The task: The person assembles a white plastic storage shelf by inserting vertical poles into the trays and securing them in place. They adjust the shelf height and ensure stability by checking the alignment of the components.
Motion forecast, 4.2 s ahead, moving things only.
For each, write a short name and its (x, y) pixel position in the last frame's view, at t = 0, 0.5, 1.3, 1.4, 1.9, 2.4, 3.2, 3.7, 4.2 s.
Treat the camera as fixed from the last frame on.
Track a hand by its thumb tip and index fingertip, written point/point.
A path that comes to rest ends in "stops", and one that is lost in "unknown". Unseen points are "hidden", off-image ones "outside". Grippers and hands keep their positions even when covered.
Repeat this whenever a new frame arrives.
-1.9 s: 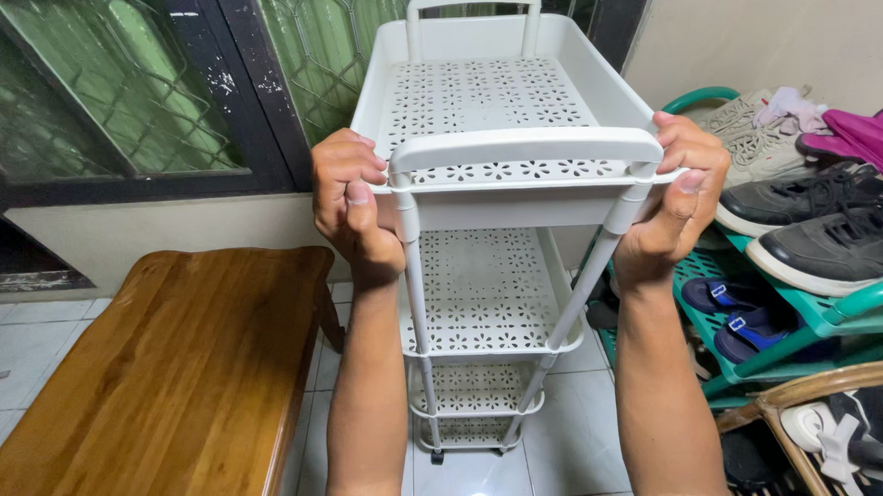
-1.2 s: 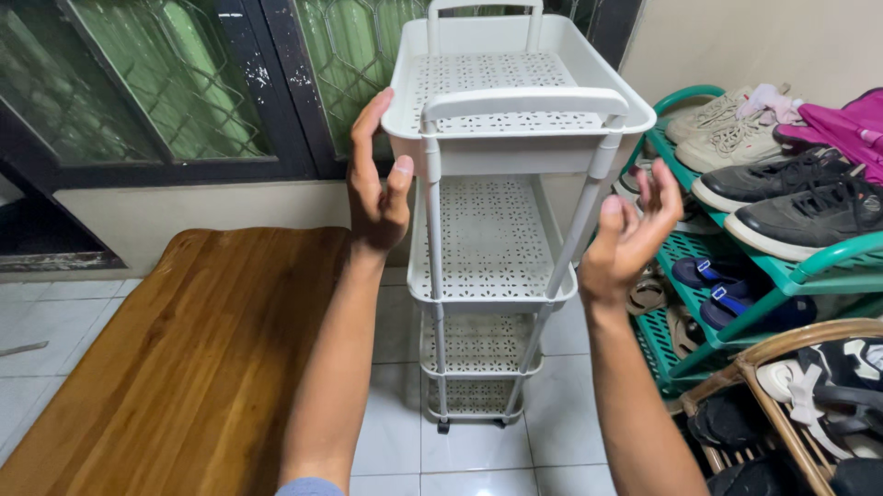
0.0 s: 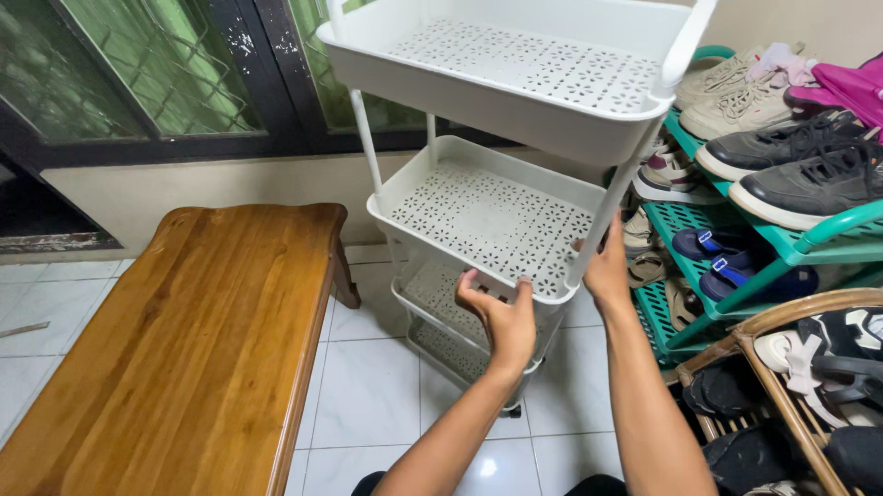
white plastic four-tier shelf cart: (490, 223) (484, 220) (481, 210) (483, 211) (484, 213) (482, 216) (477, 211) (473, 185) (464, 159)
left hand: (525, 280)/(473, 271) (458, 262)/(414, 257) (375, 201)/(376, 213) (382, 204)/(384, 218) (384, 202)/(384, 215) (375, 201)/(374, 213) (362, 177)/(308, 138) (390, 112)/(331, 64) (388, 115)/(320, 69)
right hand: (576, 247)/(612, 205) (582, 213)/(588, 174) (624, 180)/(596, 204) (630, 175)/(604, 198) (627, 178)/(603, 201) (626, 185)/(601, 209) (667, 151)/(672, 139) (626, 79)/(666, 39) (635, 70)/(675, 50)

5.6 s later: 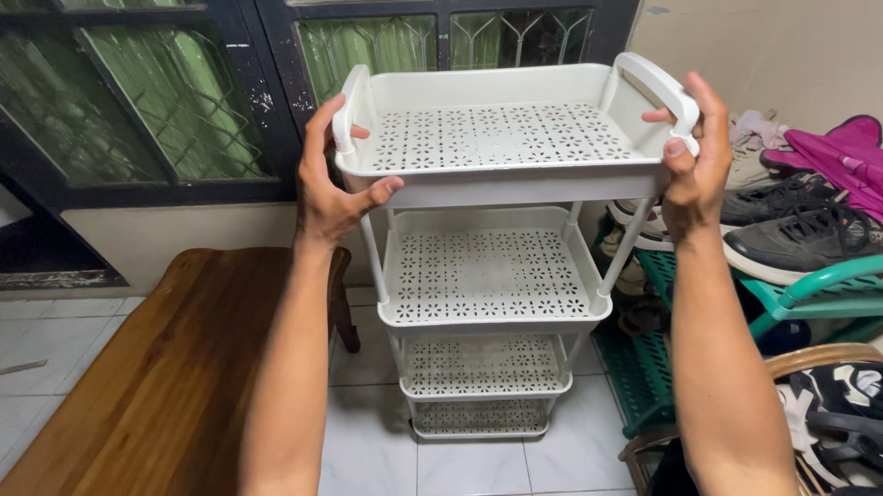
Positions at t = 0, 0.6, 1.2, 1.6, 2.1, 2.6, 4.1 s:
left hand: (401, 183)/(340, 104) (395, 184)/(339, 116) (479, 220)/(454, 154) (451, 212)/(455, 171) (462, 224)/(455, 172) (460, 294)/(438, 263) (403, 318)/(382, 286)
right hand: (675, 150)/(692, 90) (690, 144)/(686, 105) (578, 196)/(636, 138) (536, 214)/(585, 166) (538, 217)/(583, 170) (527, 291)/(541, 261) (593, 304)/(591, 278)

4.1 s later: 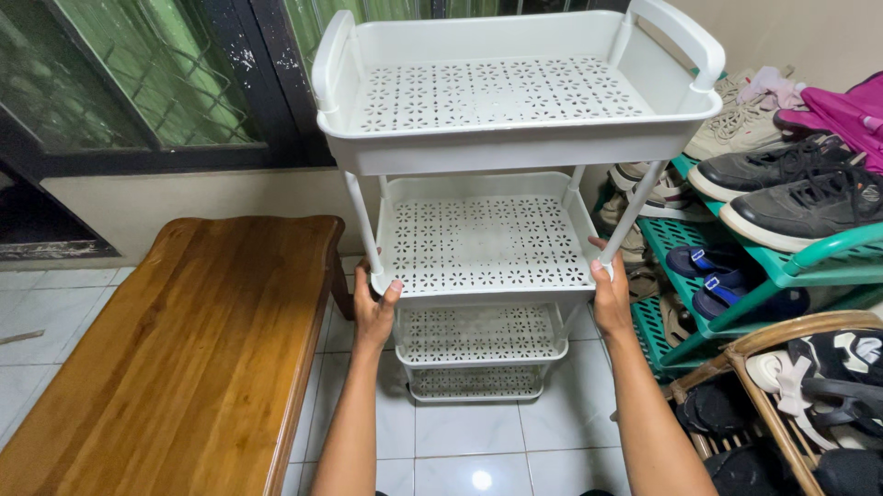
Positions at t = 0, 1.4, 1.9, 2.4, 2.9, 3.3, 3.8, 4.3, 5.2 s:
left hand: (399, 281)/(377, 249) (392, 184)/(378, 168) (391, 183)/(380, 168) (387, 184)/(380, 168) (392, 188)/(383, 171) (370, 191)/(367, 183) (398, 269)/(412, 259) (437, 287)/(437, 265) (386, 246)/(374, 237)
right hand: (596, 264)/(594, 238) (640, 254)/(607, 230) (567, 180)/(569, 176) (566, 189)/(568, 179) (624, 247)/(634, 229) (584, 268)/(621, 237) (595, 243)/(618, 208) (583, 201)/(599, 183) (469, 328)/(501, 290)

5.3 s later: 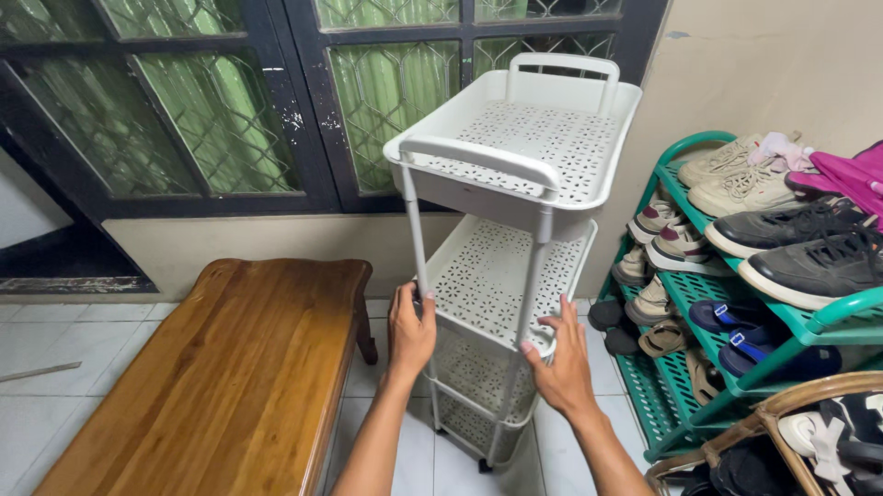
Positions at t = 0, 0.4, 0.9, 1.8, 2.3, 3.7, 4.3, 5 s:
left hand: (429, 294)/(420, 285) (470, 320)/(459, 307) (491, 319)/(479, 304) (492, 298)/(478, 329) (500, 252)/(479, 283) (499, 258)/(467, 265) (486, 234)/(481, 261) (499, 237)/(482, 260)
right hand: (525, 345)/(542, 321) (593, 316)/(586, 297) (630, 285)/(601, 271) (603, 283)/(580, 313) (600, 286)/(578, 313) (596, 286)/(574, 312) stops

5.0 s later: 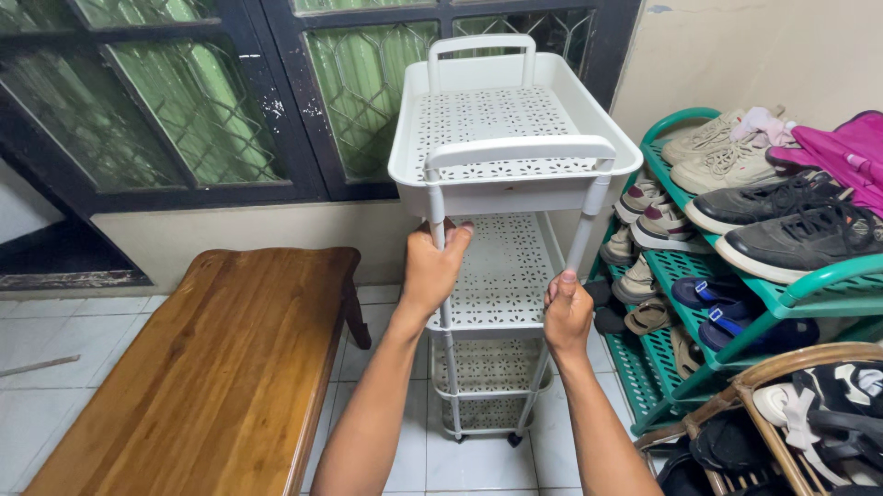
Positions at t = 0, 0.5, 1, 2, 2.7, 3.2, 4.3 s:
white plastic four-tier shelf cart: (494, 267) (490, 267) (495, 266) (489, 263) (506, 253) (508, 264) (490, 269)
left hand: (470, 224)/(454, 248) (521, 79)/(468, 104) (563, 129)/(511, 126) (505, 140)/(489, 152) (410, 196)/(390, 189) (452, 269)/(455, 271) (462, 338)/(462, 347)
right hand: (570, 274)/(551, 300) (569, 275)/(551, 301) (566, 274)/(550, 299) (572, 273)/(554, 300) (624, 226)/(604, 259) (536, 341)/(586, 322) (611, 285)/(598, 274)

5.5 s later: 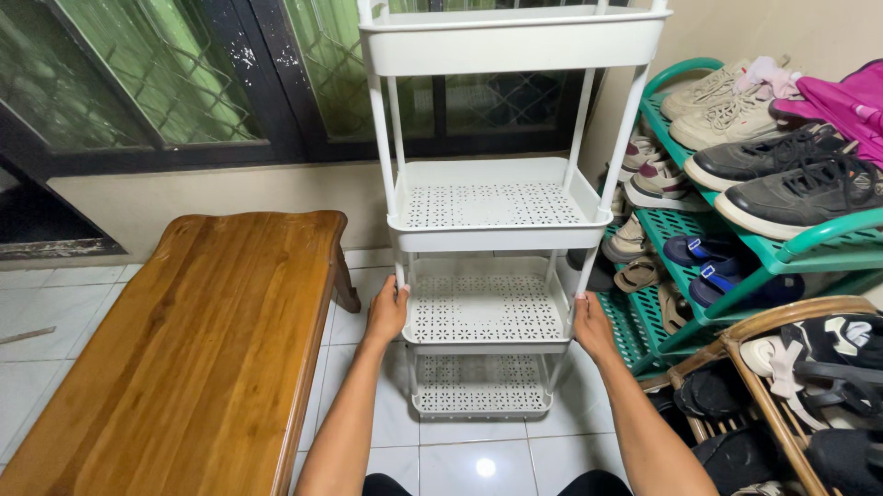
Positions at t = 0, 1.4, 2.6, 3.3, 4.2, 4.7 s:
left hand: (406, 288)/(401, 282) (412, 322)/(414, 323) (415, 320)/(409, 321) (412, 318)/(404, 319) (414, 324)/(400, 320) (414, 325)/(413, 330)
right hand: (580, 298)/(576, 298) (561, 301)/(567, 295) (567, 319)/(564, 309) (569, 316)/(563, 320) stops

